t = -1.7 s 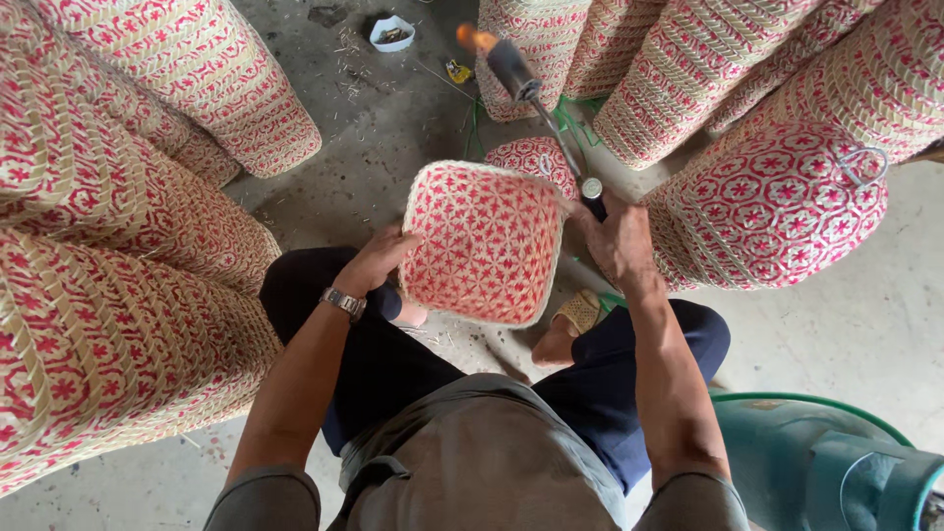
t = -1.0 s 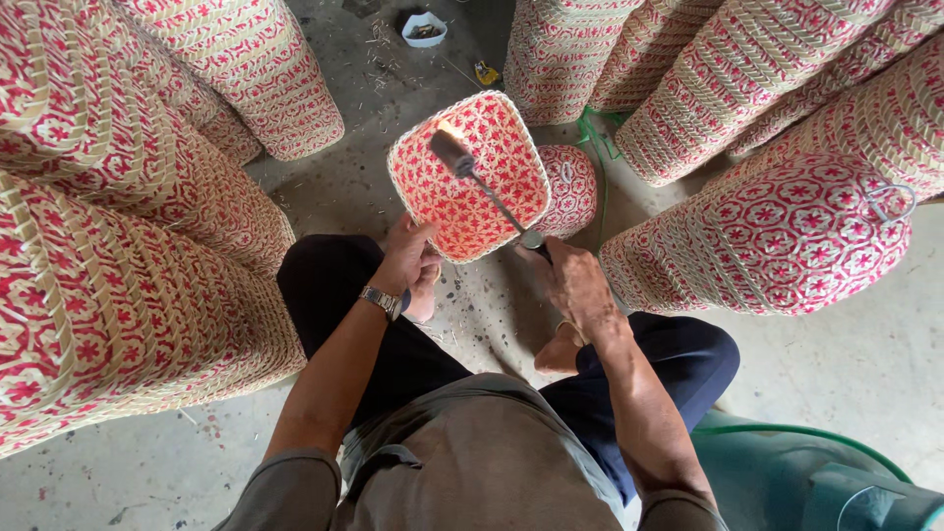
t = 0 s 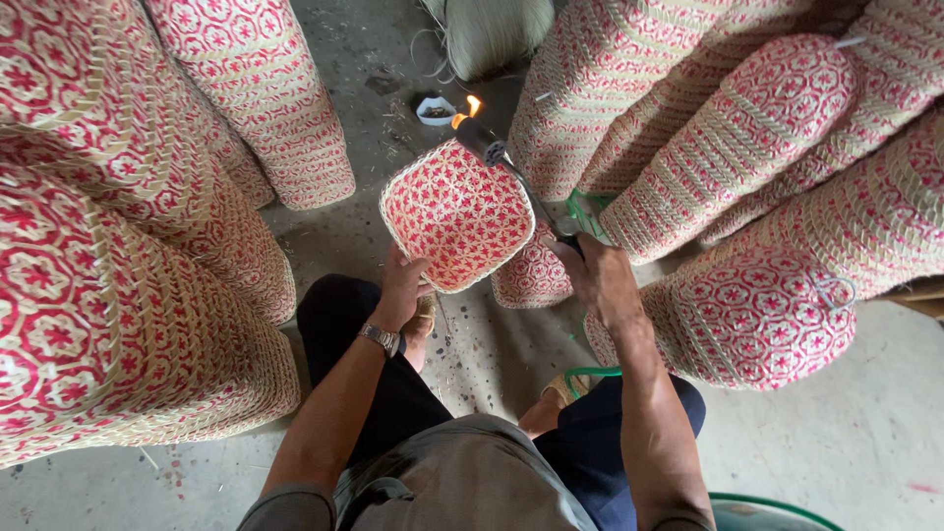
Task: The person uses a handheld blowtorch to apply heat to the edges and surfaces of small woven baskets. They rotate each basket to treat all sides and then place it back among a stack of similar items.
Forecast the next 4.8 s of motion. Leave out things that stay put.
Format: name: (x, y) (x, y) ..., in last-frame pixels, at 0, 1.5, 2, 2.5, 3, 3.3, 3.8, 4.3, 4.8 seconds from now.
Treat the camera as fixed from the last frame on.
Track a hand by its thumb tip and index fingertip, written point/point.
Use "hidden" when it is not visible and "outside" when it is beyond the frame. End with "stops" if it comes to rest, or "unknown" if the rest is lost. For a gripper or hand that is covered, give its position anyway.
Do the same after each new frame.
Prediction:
handheld gas blowtorch: (528, 189) (558, 164) (461, 253) (461, 247) (473, 220) (472, 231) (492, 234) (518, 227) (532, 212)
red and cream woven basket: (457, 215) (468, 242) (439, 207) (422, 187) (392, 168) (386, 160) (376, 154) (401, 164) (424, 185)
left hand: (428, 256)/(413, 229) (425, 300)/(432, 292) (412, 278)/(409, 260) (401, 263)/(378, 240) (383, 252)/(351, 227) (379, 245)/(347, 221) (384, 242)/(355, 222) (386, 245)/(365, 217) (394, 247)/(386, 223)
right hand: (562, 246)/(580, 248) (567, 247)/(572, 246) (495, 291)/(504, 281) (488, 291)/(506, 287) (492, 276)/(512, 274) (501, 288)/(518, 285) (523, 282)/(537, 281) (540, 274)/(557, 278) (551, 264)/(571, 277)

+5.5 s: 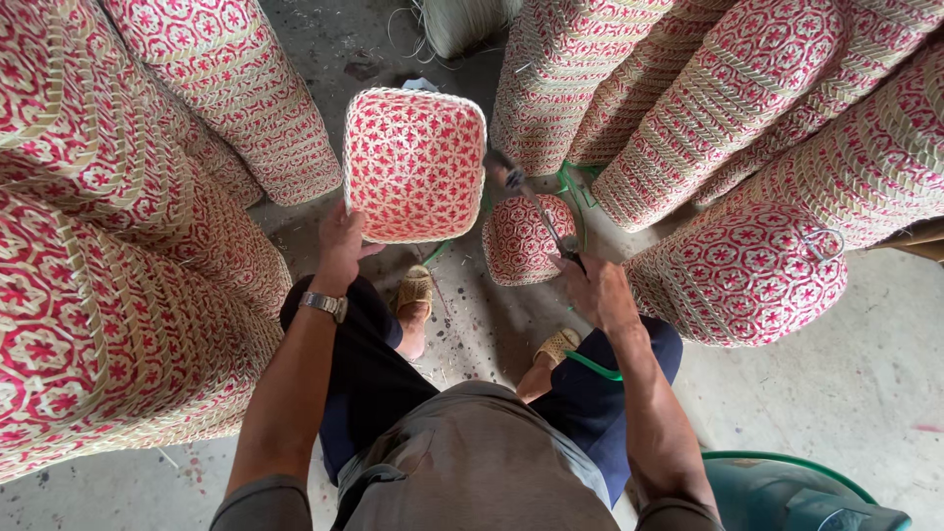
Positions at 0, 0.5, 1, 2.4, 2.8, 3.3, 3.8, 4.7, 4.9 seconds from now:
handheld gas blowtorch: (537, 209) (536, 216) (504, 180) (549, 152) (541, 199) (532, 198) (536, 218) (520, 204) (523, 214)
red and cream woven basket: (415, 165) (403, 158) (427, 184) (422, 210) (400, 196) (367, 190) (349, 160) (340, 145) (347, 144)
left hand: (364, 210)/(359, 198) (338, 196)/(338, 184) (356, 199)/(357, 194) (403, 244)/(404, 239) (351, 196)/(352, 202) (280, 194)/(302, 184) (276, 202)/(306, 176) (269, 180)/(289, 156) (263, 170)/(287, 158)
right hand: (556, 258)/(568, 265) (562, 267)/(566, 287) (530, 250)/(534, 257) (558, 227)/(578, 235) (572, 264)/(594, 265) (580, 261)/(605, 267) (572, 275)/(589, 272) (561, 269)/(579, 277) (568, 262)/(583, 265)

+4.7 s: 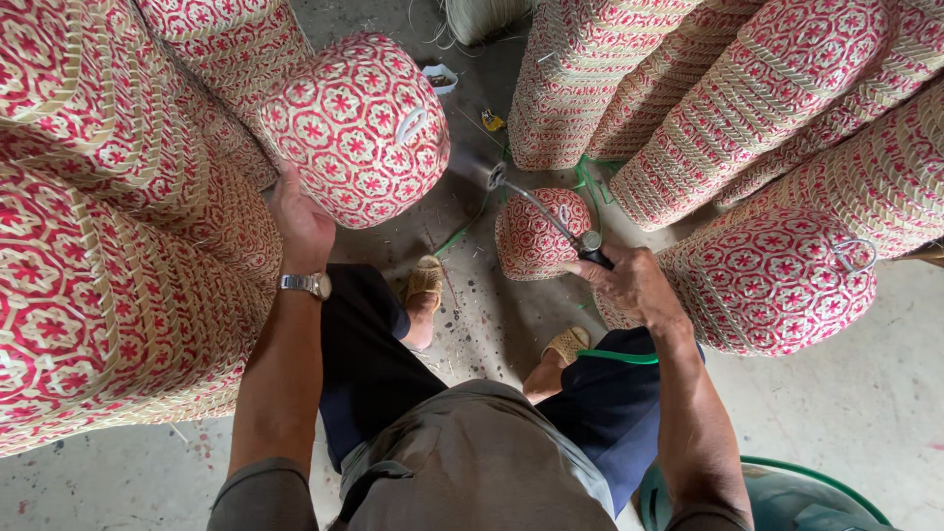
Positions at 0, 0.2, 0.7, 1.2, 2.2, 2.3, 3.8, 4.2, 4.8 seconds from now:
handheld gas blowtorch: (534, 202) (537, 213) (515, 176) (508, 233) (503, 192) (494, 231) (602, 114) (593, 119) (580, 126)
red and cream woven basket: (354, 133) (362, 132) (408, 178) (382, 146) (410, 168) (404, 160) outside outside outside
left hand: (281, 164)/(301, 141) (275, 154)/(300, 143) (344, 171)/(358, 182) (321, 167)/(340, 155) (345, 160)/(358, 168) (335, 160)/(350, 163) outside outside/(197, 0) outside
right hand: (572, 271)/(589, 280) (580, 264)/(594, 268) (568, 238)/(581, 235) (560, 270)/(565, 272) (566, 254)/(567, 247) (560, 269)/(565, 268) (597, 182)/(600, 189) unknown

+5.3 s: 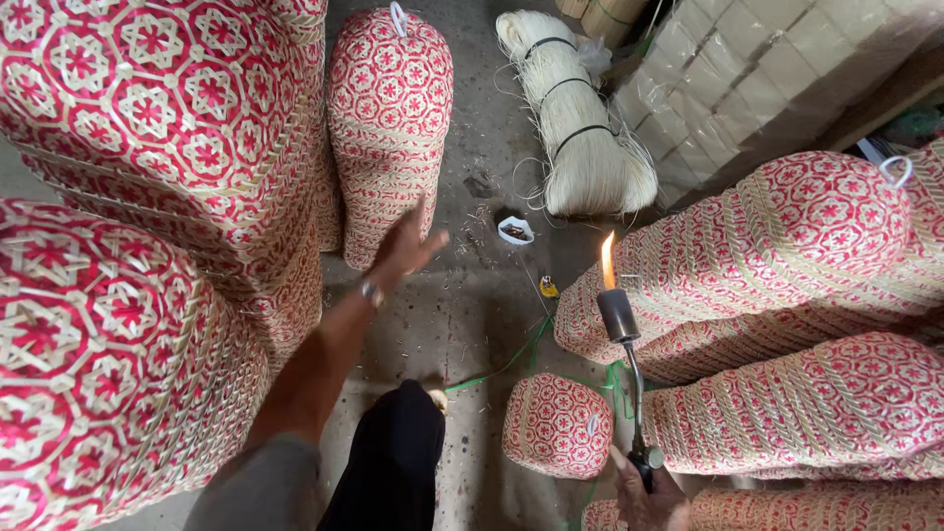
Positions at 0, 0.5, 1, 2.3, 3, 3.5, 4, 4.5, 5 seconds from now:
handheld gas blowtorch: (636, 376) (609, 430) (651, 473) (639, 424) (620, 415) (625, 411) (614, 410) (615, 420) (612, 411)
left hand: (440, 237)/(414, 201) (370, 468)/(361, 432) outside/(450, 491) outside outside outside outside outside outside
right hand: (622, 466)/(624, 455) (586, 519)/(593, 512) outside (634, 510)/(652, 507) (613, 493)/(632, 497) (614, 486)/(630, 487) (606, 486)/(621, 492) stops

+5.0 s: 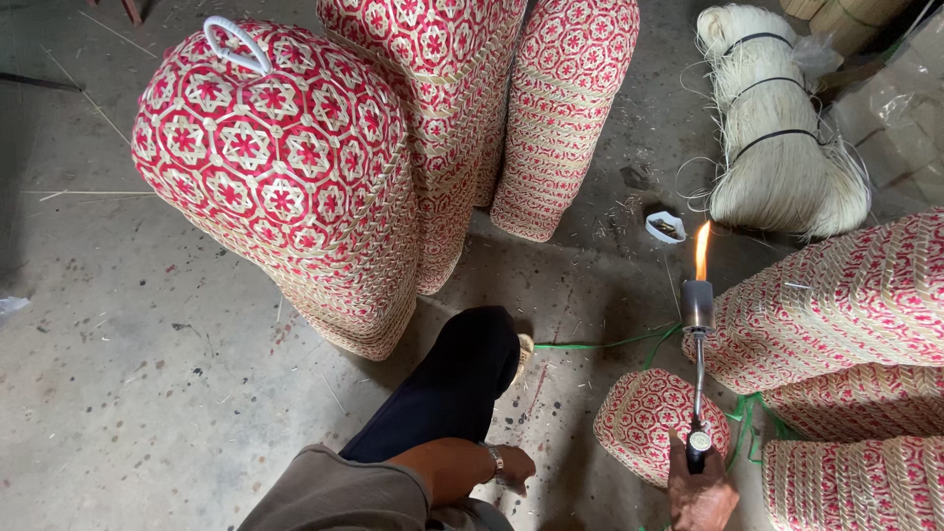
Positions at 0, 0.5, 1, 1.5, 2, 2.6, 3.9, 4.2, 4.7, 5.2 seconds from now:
handheld gas blowtorch: (699, 369) (714, 373) (737, 373) (735, 374) (729, 370) (727, 366) (705, 361) (689, 358) (717, 359) (710, 361)
left hand: (528, 504)/(520, 485) (530, 509)/(528, 489) (546, 520)/(540, 486) (534, 498)/(537, 473) (532, 494)/(536, 468) (533, 491)/(539, 466) (428, 439)/(433, 419) (451, 393)/(449, 375) (437, 398)/(436, 387) (470, 430)/(469, 428)
right hand: (676, 438)/(689, 457) (681, 441)/(697, 453) (698, 434)/(718, 446) (698, 434)/(713, 446) (694, 433)/(707, 448) (693, 429)/(707, 442) (688, 422)/(710, 425) (679, 421)/(700, 417) (689, 408)/(700, 414) (687, 409)/(703, 415)

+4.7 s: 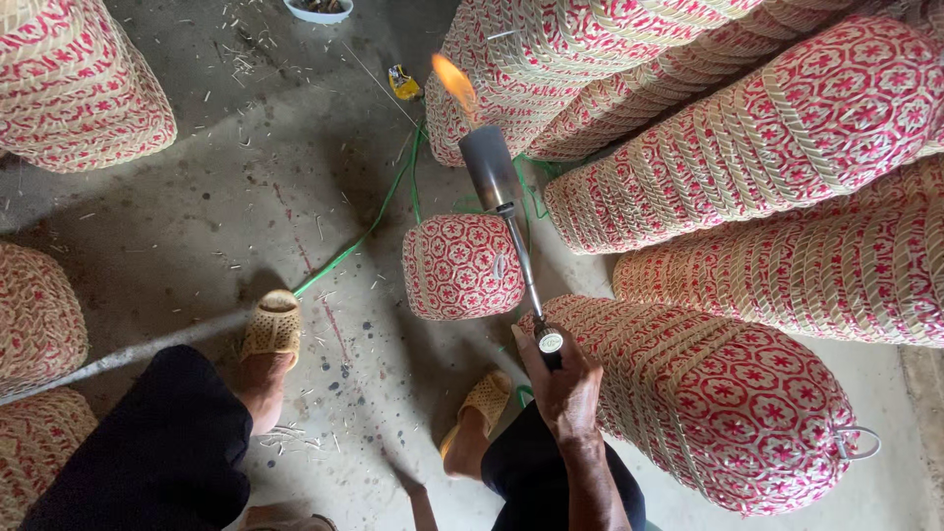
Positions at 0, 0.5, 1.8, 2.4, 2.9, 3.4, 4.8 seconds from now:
handheld gas blowtorch: (518, 248) (512, 259) (542, 408) (404, 383) (513, 362) (417, 398) outside
red and cream woven basket: hidden (361, 517) outside (399, 494) (344, 497) (387, 488) (181, 462)
left hand: (286, 461)/(276, 448) (347, 458)/(345, 454) outside/(285, 511) (362, 471)/(370, 487) (331, 468)/(326, 455) (359, 491)/(382, 497) outside
right hand: (523, 338)/(537, 328) (523, 343)/(540, 328) (507, 519)/(502, 496) (418, 497)/(470, 441) (483, 467)/(500, 456) (396, 518)/(471, 458) outside

